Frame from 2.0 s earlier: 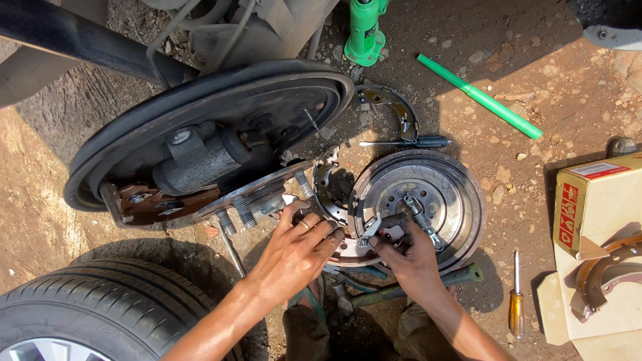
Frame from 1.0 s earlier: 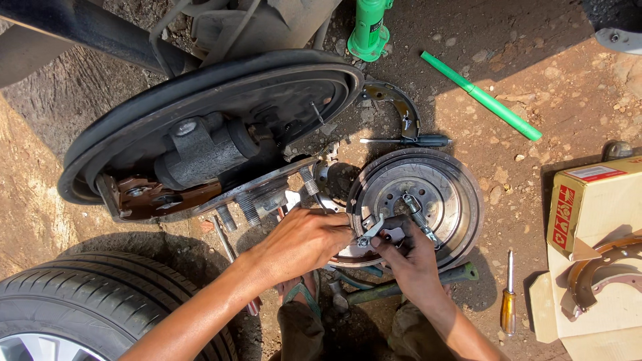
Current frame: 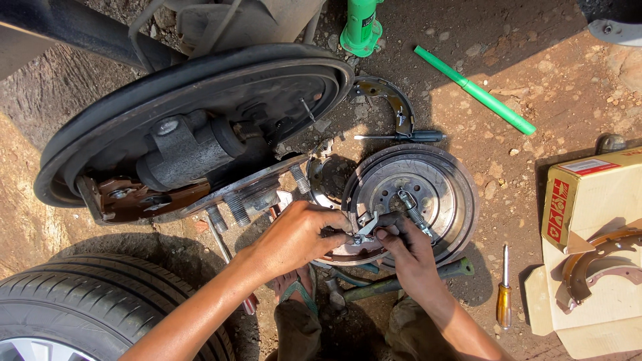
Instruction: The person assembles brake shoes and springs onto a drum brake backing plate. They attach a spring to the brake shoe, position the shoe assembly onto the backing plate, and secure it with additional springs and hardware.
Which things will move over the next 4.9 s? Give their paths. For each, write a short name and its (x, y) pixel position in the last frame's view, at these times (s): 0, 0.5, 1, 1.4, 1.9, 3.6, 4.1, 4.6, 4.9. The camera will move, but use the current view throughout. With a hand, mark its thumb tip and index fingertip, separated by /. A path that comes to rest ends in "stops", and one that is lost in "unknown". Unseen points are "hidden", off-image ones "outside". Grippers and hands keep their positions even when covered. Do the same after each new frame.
rust-brown curved brake shoe with silver lever: (349, 252) (350, 252) (351, 253) (354, 246) (349, 244) (331, 212) (302, 237) (334, 239) (338, 233)
left hand: (345, 246)/(347, 236) (347, 242)/(356, 221) (347, 244)/(357, 232) stops
right hand: (381, 236)/(375, 237) (381, 224)/(371, 225) (376, 227)/(368, 225) (393, 230)/(376, 219) (375, 227)/(375, 217) (373, 212)/(385, 202) (340, 251)/(350, 234) (349, 239)/(359, 215) (362, 226)/(375, 202)

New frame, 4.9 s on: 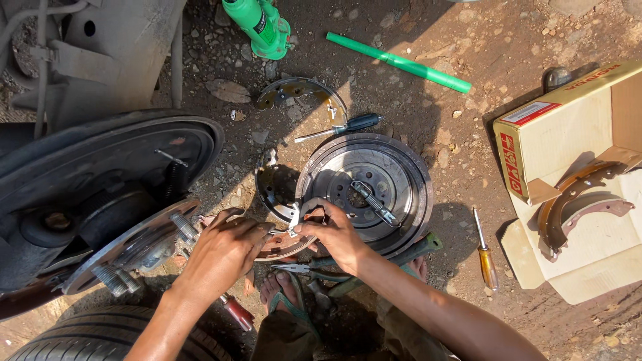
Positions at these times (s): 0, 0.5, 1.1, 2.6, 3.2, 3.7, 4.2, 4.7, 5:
rust-brown curved brake shoe with silver lever: (278, 247) (275, 246) (263, 249) (267, 248) (269, 252) (273, 246) (261, 253) (249, 265) (252, 275)
left hand: (267, 244)/(270, 236) (254, 251)/(255, 247) (222, 278)/(232, 263) (234, 267)/(234, 258) (247, 259)/(248, 245) (251, 247)/(251, 223) (210, 254)/(222, 245) (211, 257)/(225, 239) (204, 257)/(222, 266)
right hand: (298, 235)/(319, 203) (300, 235)/(319, 202) (295, 237)/(302, 226) (294, 238)/(299, 224) (290, 241)/(299, 230) (297, 229)/(301, 216) (303, 238)/(309, 224) (261, 250)/(272, 222) (252, 248)/(252, 235)

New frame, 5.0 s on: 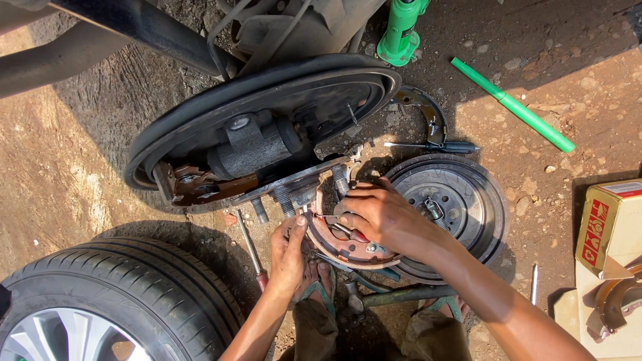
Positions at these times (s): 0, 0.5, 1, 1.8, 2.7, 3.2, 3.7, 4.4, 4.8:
rust-brown curved brake shoe with silver lever: (336, 250) (337, 251) (340, 238) (348, 233) (348, 224) (389, 223) (395, 213) (411, 210) (414, 214)
metal adjuster strut with coil spring: (434, 212) (434, 212) (434, 212) (451, 205) (436, 199) (444, 195) (444, 186) (470, 186) (493, 163)
left hand: (298, 217)/(309, 232) (294, 222)/(311, 219) (302, 220)/(309, 214) (307, 218)/(321, 216) (310, 233)/(299, 217) (392, 217)/(401, 208) (388, 213)/(395, 197) (389, 218)/(394, 209) (388, 222)/(392, 214)
right hand: (345, 224)/(343, 213) (407, 185)/(407, 178) (455, 220)/(461, 210) (441, 222)/(436, 203) (400, 217)/(413, 212) (402, 214)/(416, 205) (404, 204)/(420, 192) (480, 195)/(467, 171) (488, 178)/(493, 157)

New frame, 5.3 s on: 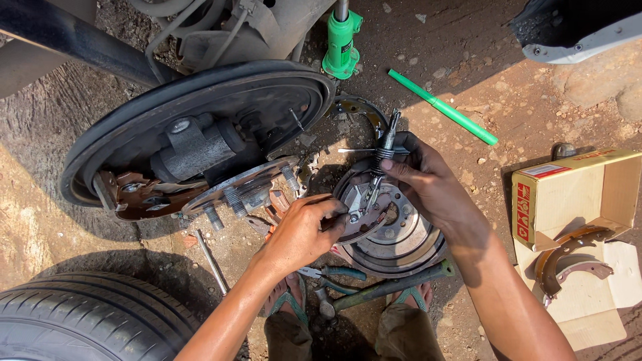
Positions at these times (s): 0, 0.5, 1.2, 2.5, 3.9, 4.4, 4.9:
rust-brown curved brake shoe with silver lever: (363, 221) (358, 227) (357, 226) (356, 234) (353, 242) (355, 240) (356, 236)
metal adjuster strut with coil spring: (383, 160) (376, 172) (385, 167) (383, 172) (379, 189) (379, 184) (366, 185)
left hand: (344, 226)/(347, 219) (342, 229)/(348, 220) (343, 229)/(345, 221) (338, 235)/(342, 228) (335, 243)/(337, 245) (336, 242)/(334, 242) (335, 238)/(331, 240)
right hand: (385, 168)/(385, 149) (372, 183)/(370, 160) (387, 178)/(384, 169) (390, 166)/(380, 135) (387, 194)/(379, 164) (386, 187)/(381, 153) (366, 182)/(366, 161)

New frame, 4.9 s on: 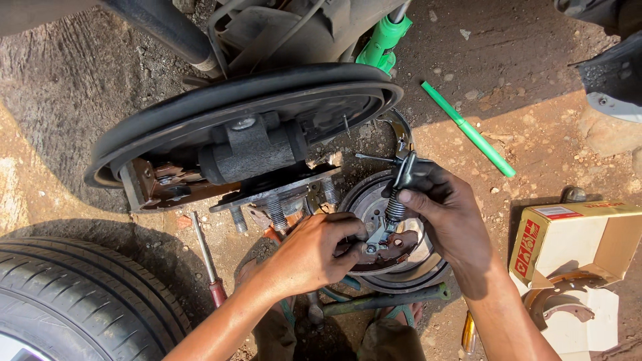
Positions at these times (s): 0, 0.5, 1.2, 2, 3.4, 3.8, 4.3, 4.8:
rust-brown curved brake shoe with silver lever: (381, 257) (384, 249) (368, 250) (370, 245) (354, 278) (302, 327) (297, 336) (291, 344)
metal adjuster strut with coil spring: (397, 203) (396, 192) (408, 189) (405, 196) (388, 227) (368, 300) (353, 308) (334, 323)
left hand: (358, 254)/(354, 256) (365, 248)/(368, 244) (378, 253)/(377, 235) (368, 227)/(369, 211) (363, 299)/(347, 267) (329, 354)/(312, 313) (313, 346)/(299, 326) outside/(307, 322)
right hand: (399, 200)/(401, 177) (396, 189)/(400, 167) (411, 178)/(407, 173) (415, 180)/(403, 181) (395, 212)/(393, 214) (380, 305)/(364, 293) (353, 339)/(339, 304) (341, 337)/(342, 316)

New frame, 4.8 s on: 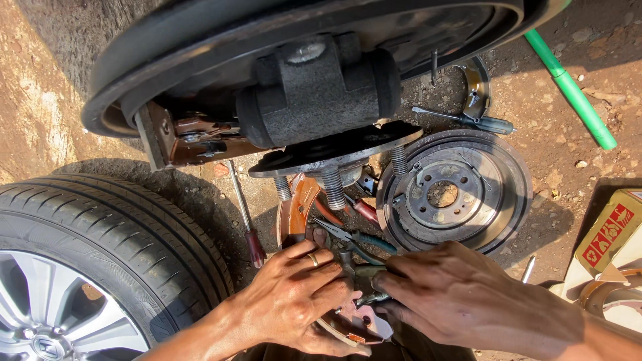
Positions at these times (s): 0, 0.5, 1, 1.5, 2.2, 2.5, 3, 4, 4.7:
rust-brown curved brake shoe with silver lever: (331, 316) (332, 311) (372, 277) (380, 277) (381, 271) (389, 267) (375, 220) (380, 180) (361, 180)
metal adjuster strut with coil spring: (376, 295) (377, 291) (435, 239) (447, 245) (446, 249) (468, 239) (463, 191) (485, 143) (447, 166)
left hand: (369, 360)/(349, 294) (368, 349)/(344, 293) (410, 310)/(404, 256) (417, 317)/(409, 265) (423, 315)/(401, 261) (435, 306)/(409, 262) (454, 272)/(431, 219) (461, 215)/(441, 172) (427, 226)/(422, 182)
right hand: (383, 311)/(385, 288) (397, 307)/(387, 286) (449, 260)/(426, 197) (461, 264)/(456, 254) (467, 263)/(447, 245) (472, 246)/(437, 198) (447, 218)/(449, 191) (481, 162)/(479, 139) (441, 194)/(442, 180)

